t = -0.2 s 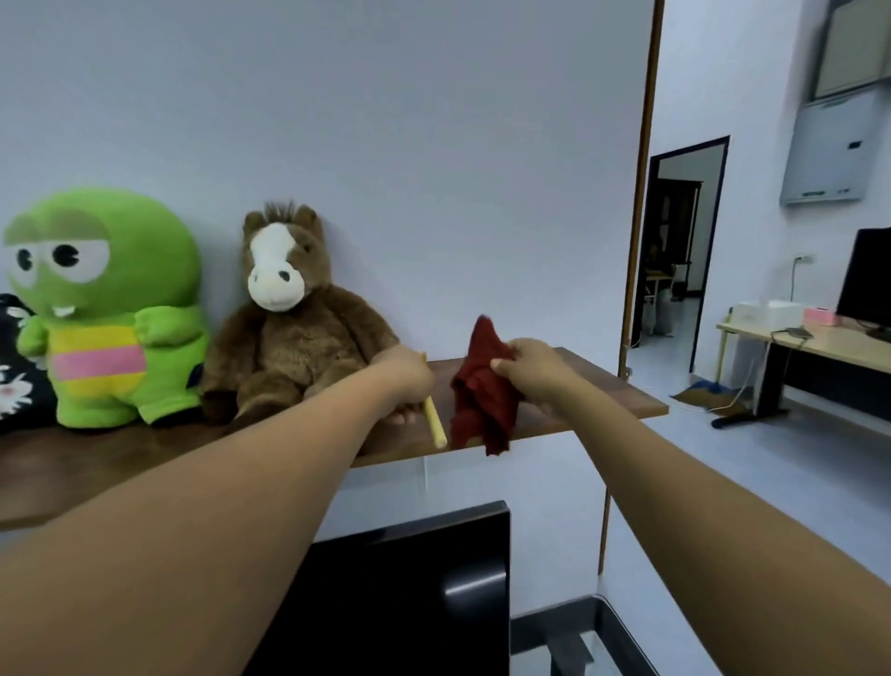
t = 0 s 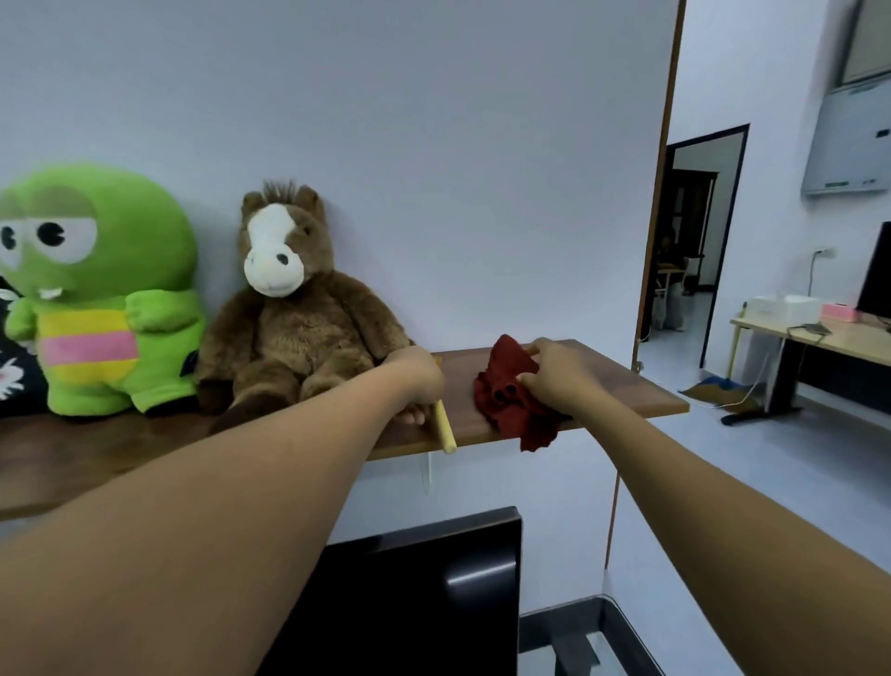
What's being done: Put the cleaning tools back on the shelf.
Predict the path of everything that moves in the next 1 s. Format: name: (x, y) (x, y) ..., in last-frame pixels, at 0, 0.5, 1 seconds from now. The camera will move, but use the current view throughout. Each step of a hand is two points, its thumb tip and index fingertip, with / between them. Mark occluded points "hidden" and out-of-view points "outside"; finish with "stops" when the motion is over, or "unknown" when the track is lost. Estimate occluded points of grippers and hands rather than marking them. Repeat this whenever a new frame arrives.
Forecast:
left hand: (427, 381)/(419, 407) (448, 389)/(426, 407) (446, 400)/(432, 419)
right hand: (521, 373)/(524, 355) (476, 397)/(479, 377) (479, 372)/(488, 374)

